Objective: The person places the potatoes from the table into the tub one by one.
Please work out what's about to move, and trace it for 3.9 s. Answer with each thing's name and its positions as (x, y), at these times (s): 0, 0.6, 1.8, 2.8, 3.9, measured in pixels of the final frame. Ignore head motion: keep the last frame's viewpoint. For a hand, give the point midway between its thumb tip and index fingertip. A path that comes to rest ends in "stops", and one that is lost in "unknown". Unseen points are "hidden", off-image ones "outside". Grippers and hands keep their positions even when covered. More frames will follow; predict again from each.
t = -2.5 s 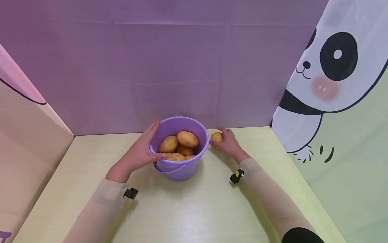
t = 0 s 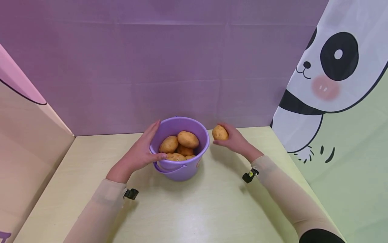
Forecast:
yellow-brown potato: (220, 134) (222, 129) (205, 128) (191, 132) (189, 150)
right hand: (209, 133) (211, 129) (193, 129) (179, 132) (178, 137)

